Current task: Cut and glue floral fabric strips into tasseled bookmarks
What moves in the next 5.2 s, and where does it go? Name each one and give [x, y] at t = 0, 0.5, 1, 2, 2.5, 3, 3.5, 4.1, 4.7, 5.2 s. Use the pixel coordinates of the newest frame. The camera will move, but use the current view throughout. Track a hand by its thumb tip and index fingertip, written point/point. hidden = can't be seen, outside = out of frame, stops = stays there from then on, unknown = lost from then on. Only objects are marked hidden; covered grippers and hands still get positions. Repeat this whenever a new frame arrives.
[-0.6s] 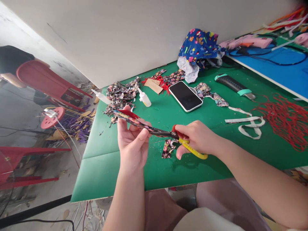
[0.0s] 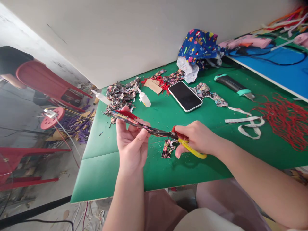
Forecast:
scissors with red and yellow handles: [176, 136] [175, 136] [177, 137] [176, 138] [176, 138] [176, 139] [176, 139] [176, 139] [177, 119] [176, 109]
floral fabric bookmark with red tassel: [136, 123] [136, 123] [136, 123] [141, 126] [142, 126] [143, 127] [144, 128] [144, 127] [154, 136] [155, 119]
left hand: [148, 130]/[127, 107] [148, 130]/[126, 107] [148, 129]/[125, 107] [156, 133]/[135, 112] [157, 135]/[139, 117] [157, 135]/[139, 117] [158, 135]/[140, 117] [157, 134]/[138, 116] [151, 137]/[160, 140] [121, 145]/[101, 138]
right hand: [171, 150]/[184, 139] [173, 144]/[184, 141] [173, 152]/[185, 139] [172, 152]/[184, 139] [174, 149]/[184, 139] [175, 148]/[185, 140] [175, 144]/[186, 142] [174, 146]/[186, 141] [167, 126]/[169, 133] [159, 119]/[167, 120]

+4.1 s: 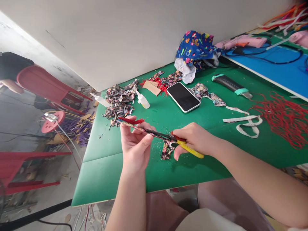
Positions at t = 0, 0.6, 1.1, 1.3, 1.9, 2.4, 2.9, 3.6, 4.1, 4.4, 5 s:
scissors with red and yellow handles: [174, 140] [174, 120] [173, 110] [166, 124] [184, 125] [181, 141] [184, 145] [184, 147] stops
floral fabric bookmark with red tassel: [141, 130] [153, 138] [153, 120] [146, 135] [117, 135] [126, 140] [139, 142] [144, 141] stops
left hand: [154, 136]/[136, 119] [149, 139]/[158, 142] [120, 147]/[99, 142] [129, 138]/[133, 124] [115, 133]/[118, 126] [142, 144]/[133, 136] [155, 146]/[151, 141] [162, 148]/[157, 139] stops
right hand: [173, 147]/[185, 142] [164, 127]/[168, 134] [157, 121]/[164, 121] [151, 135]/[161, 131] [174, 140]/[190, 128] [185, 149]/[186, 140] [186, 154]/[192, 143] [186, 154]/[192, 147] stops

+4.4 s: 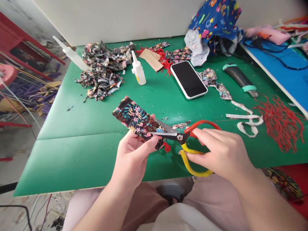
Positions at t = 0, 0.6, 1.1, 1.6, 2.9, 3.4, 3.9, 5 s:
scissors with red and yellow handles: [182, 138] [181, 138] [180, 137] [180, 136] hidden hidden [200, 125] [185, 134]
floral fabric bookmark with red tassel: [138, 122] [139, 121] [139, 122] [140, 122] hidden hidden [162, 121] [139, 121]

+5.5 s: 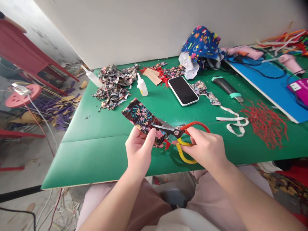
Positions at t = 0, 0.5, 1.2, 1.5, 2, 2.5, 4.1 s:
scissors with red and yellow handles: [179, 134] [179, 133] [181, 132] [179, 134] [179, 133] [179, 133] [189, 120]
floral fabric bookmark with red tassel: [144, 121] [145, 121] [145, 121] [148, 122] [148, 122] [150, 123] [154, 122]
left hand: [154, 130]/[151, 127] [155, 129]/[152, 127] [155, 131]/[152, 131] [158, 132]/[154, 134] [158, 133]/[156, 132] [159, 132]/[157, 130] unknown

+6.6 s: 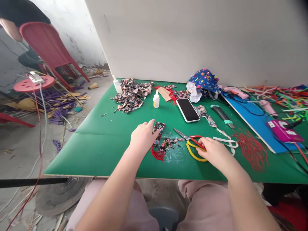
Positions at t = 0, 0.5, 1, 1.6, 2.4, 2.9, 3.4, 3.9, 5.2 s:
scissors with red and yellow handles: [188, 139] [209, 133] [209, 130] [184, 143] [177, 144] stops
floral fabric bookmark with red tassel: [158, 133] [159, 133] [165, 130] [156, 129] stops
left hand: [159, 129]/[153, 120] [161, 135]/[159, 121] [169, 131]/[170, 129] [161, 129]/[156, 127] [162, 129]/[157, 125] [162, 129]/[156, 124] [162, 128]/[156, 124] stops
right hand: [199, 148]/[199, 147] [206, 142]/[207, 135] [204, 142]/[202, 136] [187, 153]/[189, 142] [181, 155]/[186, 143] [182, 155]/[186, 144] stops

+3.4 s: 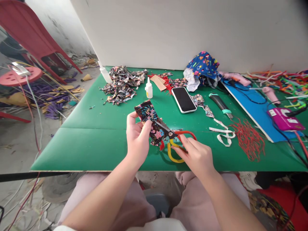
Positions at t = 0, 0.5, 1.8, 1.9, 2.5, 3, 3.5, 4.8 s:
scissors with red and yellow handles: [172, 135] [172, 135] [172, 134] [182, 130] [202, 124] [196, 127] [179, 142] [176, 148]
floral fabric bookmark with red tassel: [151, 122] [151, 122] [149, 121] [149, 121] [176, 134] [171, 132] [144, 123] [145, 123]
left hand: [151, 120]/[144, 115] [150, 120]/[143, 116] [151, 118]/[143, 114] [151, 117]/[145, 113] [173, 146]/[179, 142] [176, 133]/[169, 124] [143, 111]/[143, 109] [147, 116]/[148, 109]
right hand: [175, 146]/[179, 136] [175, 146]/[178, 137] [176, 146]/[177, 135] [180, 143]/[181, 131] [189, 131]/[192, 131] [187, 132]/[188, 134] [175, 161]/[181, 141] [174, 159]/[178, 149]

